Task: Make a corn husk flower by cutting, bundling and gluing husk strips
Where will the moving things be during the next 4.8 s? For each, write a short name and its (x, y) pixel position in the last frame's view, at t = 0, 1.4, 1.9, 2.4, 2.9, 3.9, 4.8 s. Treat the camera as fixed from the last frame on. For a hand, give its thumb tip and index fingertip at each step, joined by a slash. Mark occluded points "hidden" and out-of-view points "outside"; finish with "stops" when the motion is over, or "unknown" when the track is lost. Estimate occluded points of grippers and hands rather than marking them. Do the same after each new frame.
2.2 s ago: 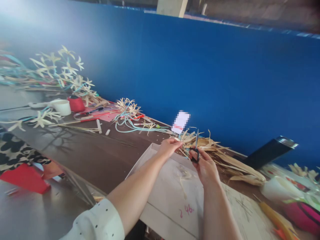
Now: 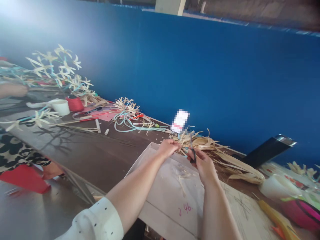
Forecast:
black-handled scissors: (193, 149) (183, 151) stops
small husk flower on a blue stem: (183, 147) (175, 136) (173, 134) stops
left hand: (182, 146)/(180, 147) (177, 137)/(175, 138) (174, 132)/(173, 133) stops
right hand: (189, 152)/(189, 148) (182, 154)/(180, 151) stops

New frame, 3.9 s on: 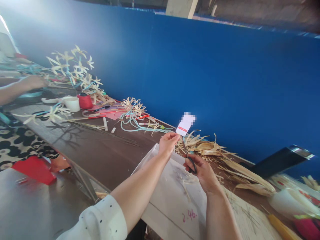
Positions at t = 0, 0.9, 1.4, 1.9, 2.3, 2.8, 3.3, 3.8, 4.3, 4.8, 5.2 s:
black-handled scissors: (187, 155) (187, 154) (200, 158) (216, 162) (215, 169) (216, 169) (216, 169) (215, 171) (215, 170) (212, 167) (212, 167)
small husk flower on a blue stem: (180, 137) (180, 137) (180, 137) (182, 143) (185, 147) (190, 157) stops
left hand: (181, 134)/(179, 136) (180, 135)/(179, 136) (180, 135)/(178, 136) (182, 140)/(181, 141) (186, 147)/(185, 147) (190, 157)/(189, 157) (189, 159)/(188, 160) (190, 157)/(187, 160) (190, 157)/(188, 160) (189, 157)/(188, 160) (186, 158)/(186, 160)
right hand: (186, 159)/(184, 156) (187, 159)/(185, 155) (197, 158)/(200, 155) (212, 165)/(216, 167) (214, 170)/(216, 171) (217, 171)/(220, 170) (215, 171)/(218, 170) (216, 172)/(218, 170) (215, 171)/(217, 170) (216, 165)/(216, 163) (197, 157)/(196, 157)

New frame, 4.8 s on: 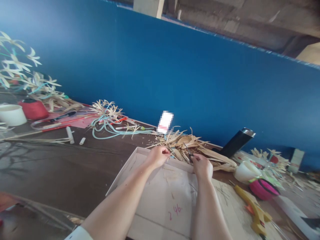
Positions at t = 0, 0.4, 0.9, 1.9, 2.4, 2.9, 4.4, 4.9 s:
small husk flower on a blue stem: (171, 156) (173, 155) (172, 157) (200, 151) (191, 150) (189, 150) (176, 152) (177, 152)
thin pale stick: hidden hidden (186, 148) (209, 137) (194, 135) (193, 137) (192, 139) (191, 139)
left hand: (170, 154)/(170, 157) (168, 155)/(168, 157) (167, 155)/(168, 156) (164, 162)/(166, 162) (167, 169)/(168, 170) (171, 161)/(171, 161) (172, 152)/(174, 151) (176, 150)/(174, 151)
right hand: (194, 156)/(194, 154) (178, 152)/(177, 153) (177, 158)/(176, 158) (205, 148)/(205, 146) (194, 146)/(194, 144) (192, 146)/(190, 146) (180, 149)/(183, 149) (180, 148)/(182, 148)

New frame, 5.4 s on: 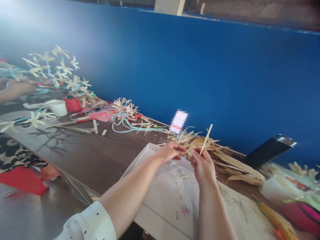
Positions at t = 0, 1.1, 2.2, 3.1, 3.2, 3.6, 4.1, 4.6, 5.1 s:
small husk flower on a blue stem: (189, 153) (181, 152) (182, 152) (186, 151) (184, 150) (180, 149) (181, 151) (179, 152) (183, 153)
thin pale stick: (206, 140) (179, 142) (179, 143) (183, 144) (181, 144) (177, 143) (199, 142) (177, 143) (180, 144)
left hand: (187, 153)/(187, 151) (182, 148)/(182, 148) (182, 150)/(183, 153) (185, 150)/(185, 152) (184, 149)/(183, 153) (179, 149)/(180, 153) (180, 148)/(181, 153) (179, 148)/(182, 152) (180, 151)/(181, 155)
right hand: (193, 149)/(195, 149) (183, 152)/(182, 146) (184, 151)/(182, 147) (188, 151)/(186, 148) (186, 151)/(184, 148) (185, 151)/(181, 147) (200, 152)/(199, 148) (183, 152)/(181, 146) (186, 151)/(183, 147)

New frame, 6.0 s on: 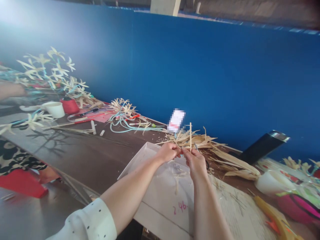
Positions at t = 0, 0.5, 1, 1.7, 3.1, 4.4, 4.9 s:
small husk flower on a blue stem: (182, 152) (184, 151) (184, 151) (178, 152) (199, 153) (192, 152) (196, 146)
thin pale stick: (190, 137) (199, 138) (193, 135) (177, 142) (202, 140) (195, 137) (202, 134)
left hand: (181, 150)/(181, 155) (179, 146)/(181, 149) (181, 148)/(182, 150) (176, 147)/(177, 148) (180, 153)/(178, 157) (177, 171)/(179, 171) (178, 151)/(177, 152)
right hand: (184, 147)/(183, 151) (189, 146)/(191, 151) (191, 145)/(187, 145) (181, 149)/(179, 145) (200, 149)/(202, 145) (194, 146)/(195, 143) (197, 145)/(197, 143)

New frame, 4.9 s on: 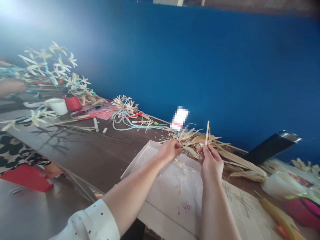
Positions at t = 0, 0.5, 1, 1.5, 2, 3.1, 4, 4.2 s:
small husk flower on a blue stem: (201, 146) (189, 152) (188, 151) stops
thin pale stick: (207, 134) (200, 137) (199, 135) (193, 133) (181, 140) (187, 138) (182, 140) (186, 138)
left hand: (182, 151)/(180, 152) (186, 153)/(185, 150) (186, 151)/(185, 150) (182, 146)/(182, 146) (183, 150)/(183, 149) (183, 149)/(182, 153) stops
right hand: (202, 145)/(202, 143) (192, 146)/(192, 148) (192, 146)/(191, 148) (194, 145)/(190, 143) (185, 149)/(183, 146) (190, 147)/(190, 142) (187, 149)/(186, 145) (190, 148)/(190, 144)

